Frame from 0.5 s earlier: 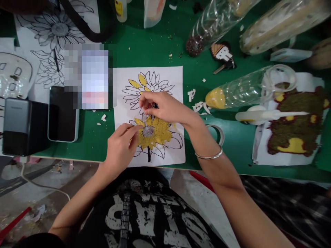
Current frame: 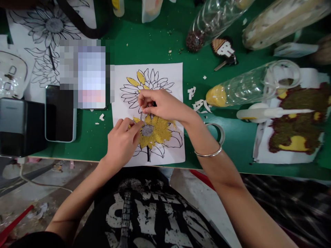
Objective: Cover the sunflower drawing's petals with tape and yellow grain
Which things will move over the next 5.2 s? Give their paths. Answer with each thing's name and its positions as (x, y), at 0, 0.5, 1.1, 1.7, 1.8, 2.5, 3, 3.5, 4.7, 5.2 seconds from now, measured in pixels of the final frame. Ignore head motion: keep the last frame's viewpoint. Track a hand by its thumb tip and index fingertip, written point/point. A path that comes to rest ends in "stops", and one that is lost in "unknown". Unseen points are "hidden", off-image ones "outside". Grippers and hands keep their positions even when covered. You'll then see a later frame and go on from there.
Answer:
left hand: (136, 128)/(143, 122) (140, 126)/(143, 120) (138, 126)/(142, 123) (138, 123)/(139, 123) (139, 120)/(139, 122) (141, 117)/(141, 120) (142, 123)/(140, 125) (141, 123)/(142, 121) stops
right hand: (146, 111)/(142, 109) (147, 111)/(143, 109) (148, 111)/(143, 115) (148, 112)/(145, 119) (148, 111)/(145, 119) (149, 109)/(146, 116) (152, 109)/(146, 117) (145, 109)/(145, 117) (146, 108)/(137, 110) (144, 109)/(144, 115)

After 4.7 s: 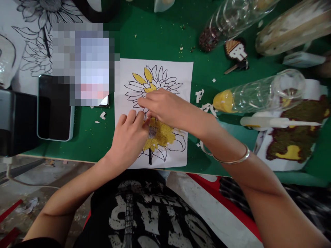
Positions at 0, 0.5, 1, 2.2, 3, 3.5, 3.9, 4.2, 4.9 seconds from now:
small white strip of tape: (146, 112) (145, 116) (145, 116) (145, 115) (146, 116) (145, 117) stops
left hand: (143, 125)/(146, 120) (144, 125)/(145, 123) (144, 125)/(145, 125) (141, 127)/(147, 120) (143, 128)/(146, 123) (143, 127)/(145, 125) (139, 122)/(139, 124) (137, 122)/(139, 119) (135, 121)/(138, 120)
right hand: (152, 109)/(142, 110) (149, 109)/(148, 116) (148, 108)/(148, 116) (152, 112)/(150, 116) (154, 110)/(148, 113) (154, 112)/(148, 119) (150, 114)/(148, 120) stops

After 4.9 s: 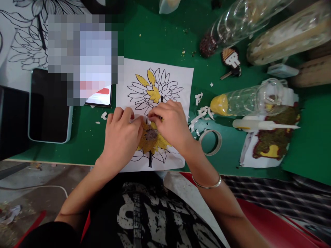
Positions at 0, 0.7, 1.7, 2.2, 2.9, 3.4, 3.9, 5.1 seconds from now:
right hand: (154, 116)/(148, 121) (153, 116)/(149, 118) (157, 117)/(152, 122) (157, 117)/(149, 119) (159, 123)/(154, 127) (160, 127)/(156, 131) (184, 103)/(184, 110) (154, 117)/(145, 116)

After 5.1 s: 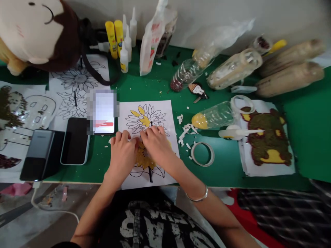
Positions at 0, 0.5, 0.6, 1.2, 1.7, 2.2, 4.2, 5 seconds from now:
clear plastic bottle of yellow grain: (214, 116) (214, 116) (212, 114) (187, 124) (175, 120) (175, 119) (172, 132) (176, 132)
left hand: (135, 142)/(136, 142) (136, 133)/(138, 137) (134, 132)/(139, 133) (157, 152)/(171, 153) (168, 151)/(179, 134) (167, 143)/(181, 125) (176, 147)/(172, 140) (181, 165)/(163, 156)
right hand: (149, 138)/(143, 138) (208, 116)/(253, 99) (204, 118)/(240, 101) (173, 139)/(197, 124) (169, 140)/(172, 137) (166, 141)/(164, 140) (163, 139)/(169, 124) (165, 142)/(171, 118)

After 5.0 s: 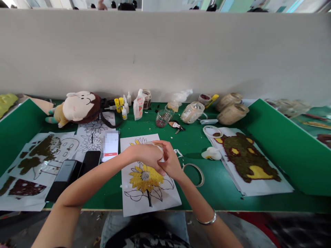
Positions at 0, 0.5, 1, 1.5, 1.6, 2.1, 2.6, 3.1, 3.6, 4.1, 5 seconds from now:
clear plastic bottle of yellow grain: (161, 152) (161, 152) (161, 152) (154, 156) (153, 156) (167, 148) (192, 137) (196, 137) stops
handful of yellow grain: hidden hidden hidden hidden hidden (136, 151) (134, 158) hidden hidden hidden (149, 165)
left hand: (166, 174)/(154, 169) (174, 163)/(155, 165) (170, 158)/(154, 163) (135, 126)/(131, 141) (132, 129)/(128, 143) (132, 141)/(136, 146) (130, 148)/(134, 152) (135, 149)/(134, 163) (139, 151)/(138, 165) (137, 148)/(138, 162) (147, 151)/(148, 161)
right hand: (156, 161)/(155, 143) (155, 162)/(157, 144) (152, 162)/(156, 145) (148, 164)/(155, 146) (148, 165)/(155, 147) (165, 154)/(176, 139) (187, 139)/(204, 134) (194, 141)/(218, 136) (159, 137)/(159, 138) (155, 140)/(155, 141) (155, 140)/(155, 141)

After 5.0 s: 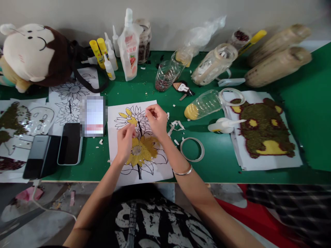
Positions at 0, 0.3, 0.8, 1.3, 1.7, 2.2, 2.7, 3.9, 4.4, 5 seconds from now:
handful of yellow grain: (136, 143) (142, 142) (140, 142) (142, 142) (137, 141) (138, 141) (140, 141) (136, 141) stops
left hand: (133, 126)/(134, 138) (141, 145)/(141, 133) (140, 157)/(139, 138) (143, 157)/(141, 137) (136, 158)/(136, 139) (136, 157)/(137, 139) (140, 159)/(141, 141) (142, 160)/(143, 162) stops

